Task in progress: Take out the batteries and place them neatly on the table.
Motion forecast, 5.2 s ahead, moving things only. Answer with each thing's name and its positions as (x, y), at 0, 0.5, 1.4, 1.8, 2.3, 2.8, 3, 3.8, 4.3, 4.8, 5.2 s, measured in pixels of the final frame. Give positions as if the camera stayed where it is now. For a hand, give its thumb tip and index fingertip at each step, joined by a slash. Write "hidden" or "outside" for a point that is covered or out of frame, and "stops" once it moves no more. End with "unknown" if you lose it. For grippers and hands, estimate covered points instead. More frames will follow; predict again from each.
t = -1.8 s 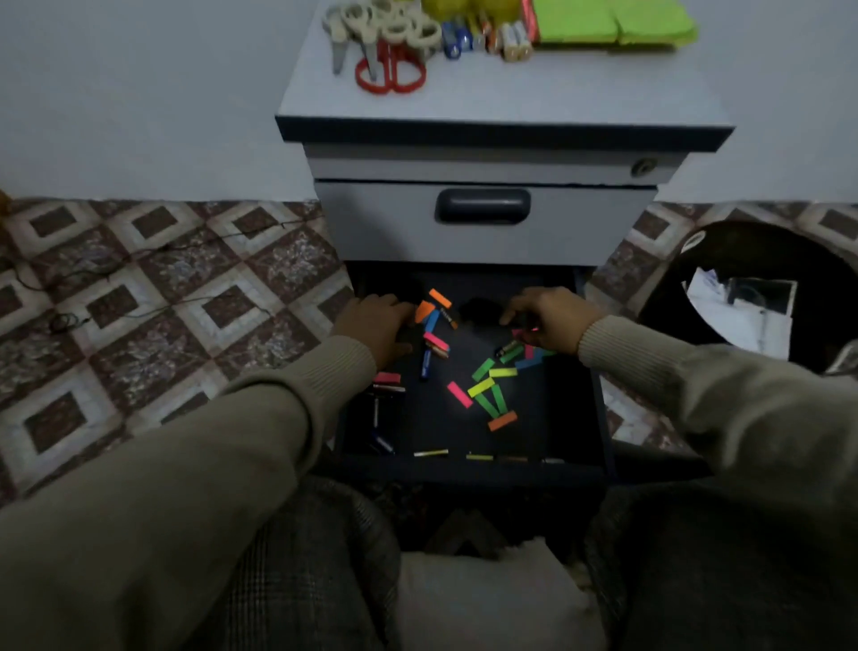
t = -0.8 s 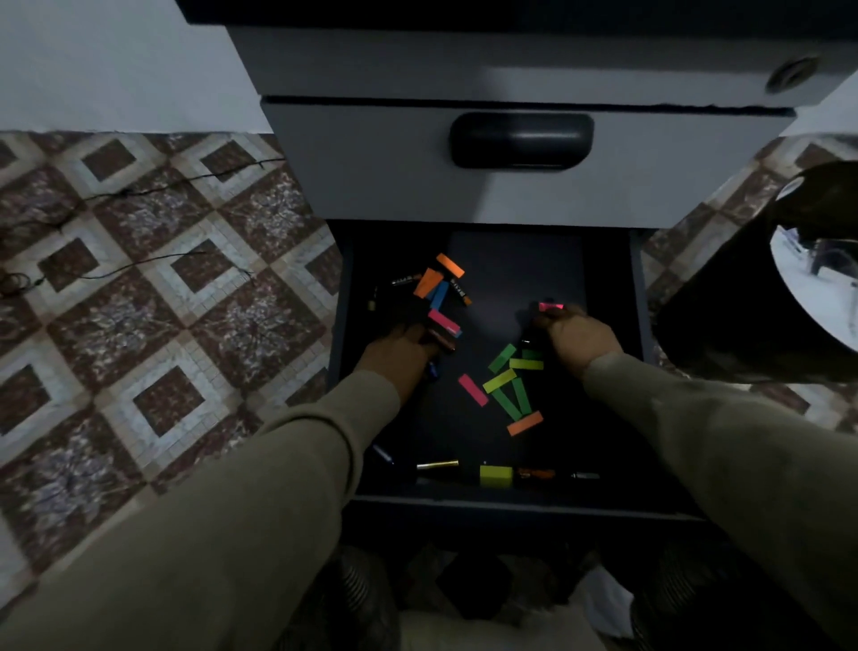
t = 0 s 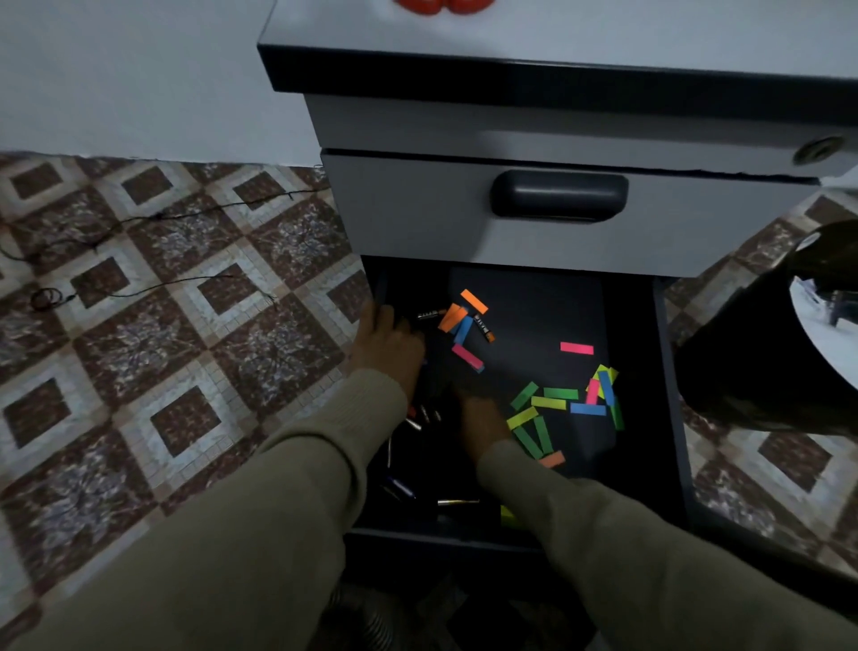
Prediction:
blue battery: hidden hidden (479, 369) (483, 382) (498, 264) outside outside outside outside stops
bunch of black and copper batteries: hidden hidden (560, 373) (562, 376) (615, 278) outside outside outside stops
left hand: (416, 346)/(411, 330) (436, 350)/(441, 329) (466, 353)/(467, 342) (468, 372)/(459, 360) (470, 251)/(470, 239) outside outside outside outside outside (480, 311)/(463, 302)
right hand: (450, 413)/(443, 385) (510, 397)/(505, 390) (568, 371)/(573, 370) (569, 375)/(569, 373) (627, 288)/(634, 269) outside outside outside outside (716, 0)/outside (651, 288)/(703, 257)

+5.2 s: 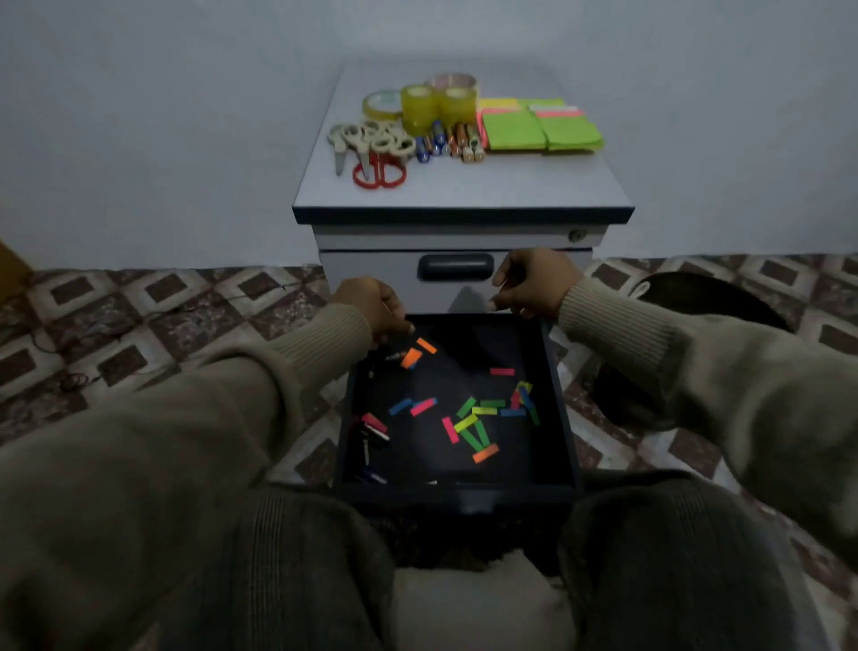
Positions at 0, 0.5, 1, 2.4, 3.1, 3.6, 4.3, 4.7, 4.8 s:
bunch of blue and dark batteries: hidden hidden hidden hidden (405, 381) (394, 244) (390, 196) (427, 184) (437, 172)
bunch of orange and black batteries: hidden hidden hidden hidden (495, 390) (480, 241) (432, 152) (451, 148) (451, 148)
left hand: (410, 329)/(400, 323) (387, 438)/(382, 426) (376, 457)/(379, 445) unknown
right hand: (488, 307)/(500, 288) (490, 422)/(486, 417) (476, 466)/(479, 464) unknown

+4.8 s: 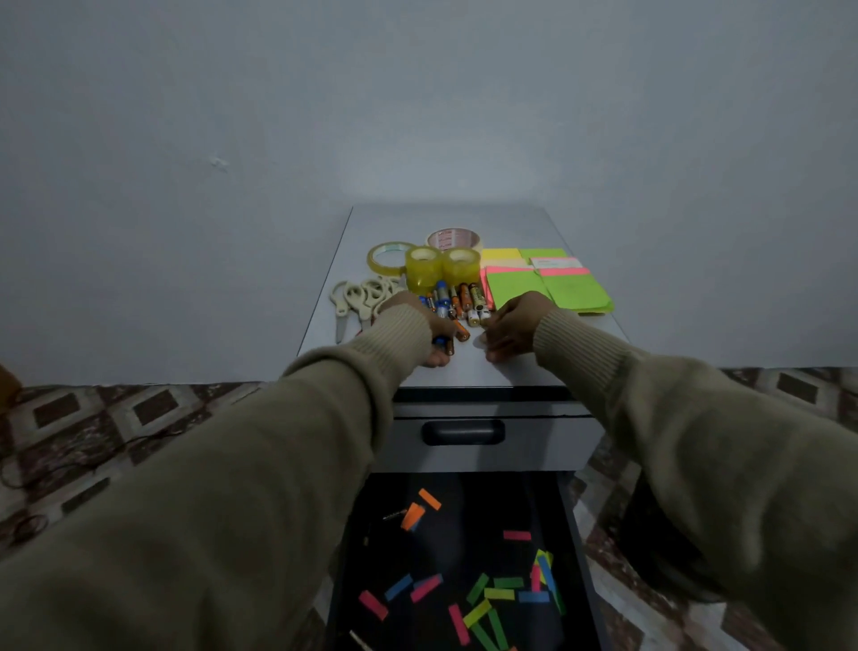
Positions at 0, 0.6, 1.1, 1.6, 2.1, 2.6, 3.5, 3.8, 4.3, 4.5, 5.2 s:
bunch of blue and dark batteries: (442, 337) (447, 347) (449, 354) (438, 339) (435, 336) (432, 326) (438, 341) (434, 333) (430, 328) stops
left hand: (453, 336)/(442, 332) (450, 323)/(428, 321) (444, 322)/(436, 320) (406, 331)/(416, 309) (415, 335)/(421, 314) (400, 321)/(411, 302) (438, 339)/(440, 326) (427, 325)/(427, 316) (434, 350)/(428, 340) (425, 415)/(422, 409) (375, 568)/(382, 556)
right hand: (480, 340)/(487, 331) (480, 343)/(490, 329) (456, 362)/(481, 342) (456, 337)/(457, 321) (433, 338)/(453, 313) (431, 337)/(468, 298) (473, 338)/(465, 329) (457, 333)/(473, 310) (464, 358)/(477, 331) (469, 412)/(477, 392) (515, 590)/(507, 569)

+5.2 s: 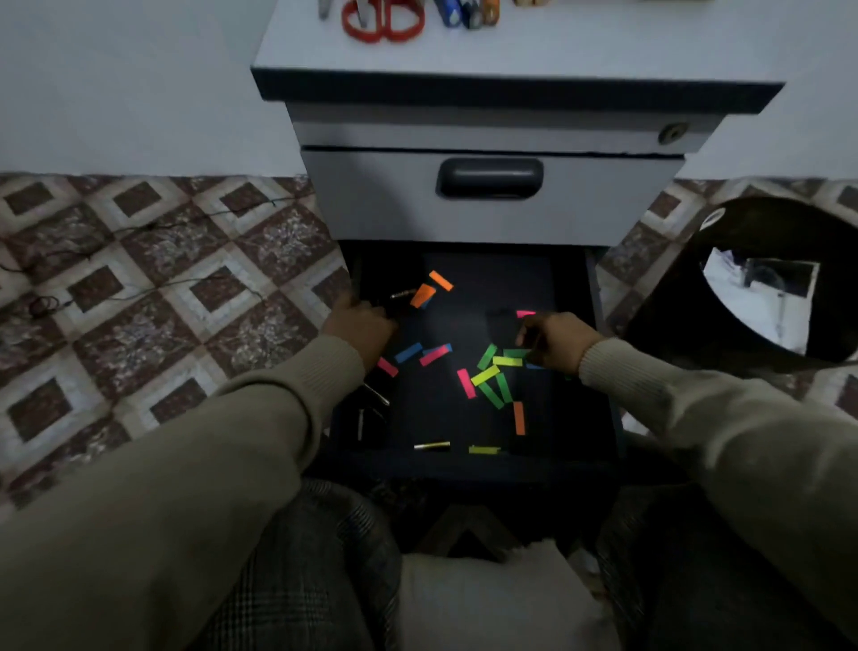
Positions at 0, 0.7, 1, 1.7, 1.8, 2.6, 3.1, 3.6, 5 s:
bunch of silver and black batteries: hidden hidden hidden hidden (392, 414) (407, 391) (416, 377) (424, 334) (396, 29)
bunch of gold and black batteries: (432, 444) (432, 444) (432, 444) (472, 427) (502, 421) (509, 439) (518, 417) (530, 386) outside
left hand: (385, 332)/(392, 325) (374, 402)/(375, 397) (385, 379)/(401, 363) (384, 391)/(392, 375) (385, 396)/(389, 385) (384, 405)/(383, 405) (411, 379)/(406, 358) (423, 360)/(416, 351) (399, 29)/(386, 39)
right hand: (527, 353)/(520, 338) (486, 441)/(483, 435) (475, 436)/(462, 421) (476, 422)/(469, 414) (498, 418)/(492, 409) (507, 437)/(502, 428) unknown

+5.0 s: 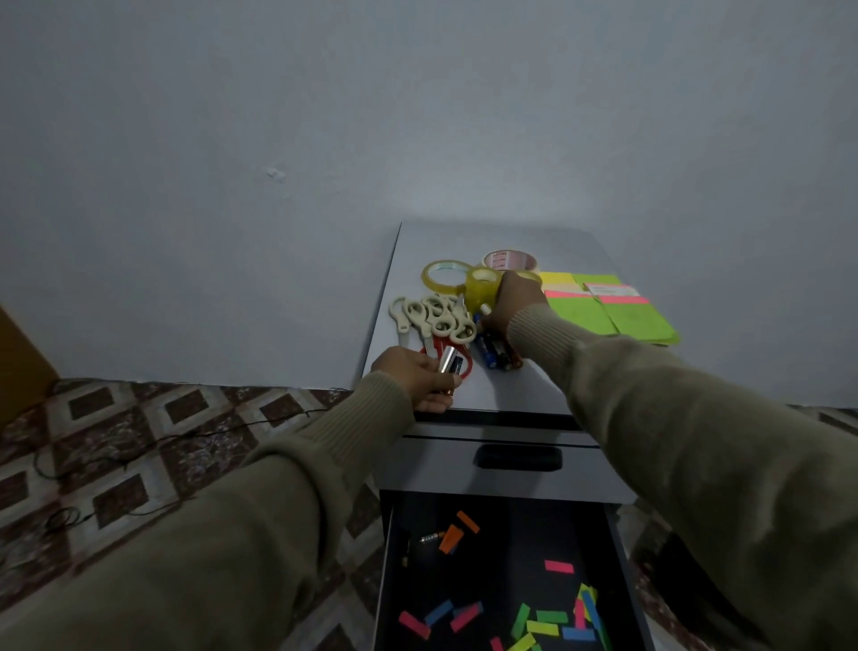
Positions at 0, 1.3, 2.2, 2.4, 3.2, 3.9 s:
bunch of silver and black batteries: (450, 362) hidden (490, 328) stops
right hand: (485, 314)/(502, 293) (544, 342)/(560, 331) (549, 478)/(553, 477) (527, 568)/(524, 568) (437, 552)/(430, 517) (417, 554)/(403, 532)

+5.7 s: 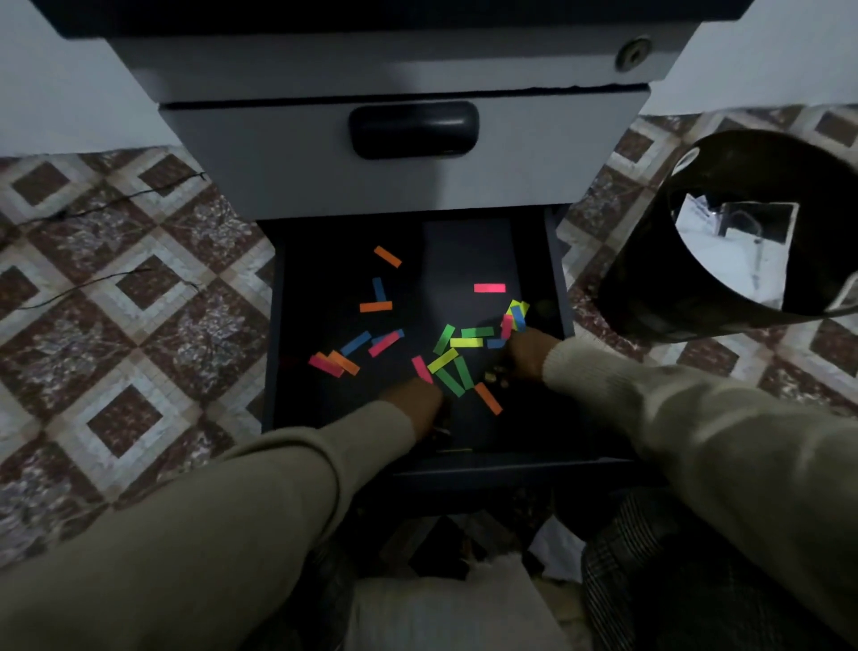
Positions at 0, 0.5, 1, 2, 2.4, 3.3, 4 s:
bunch of black gold-tipped batteries: (496, 378) (496, 383) (495, 387) (427, 44) outside outside outside
slim silver battery: hidden (448, 442) (412, 403) outside outside outside outside
left hand: (439, 413)/(441, 410) (445, 417)/(445, 411) (404, 398)/(408, 386) (286, 41)/(267, 17) outside outside outside

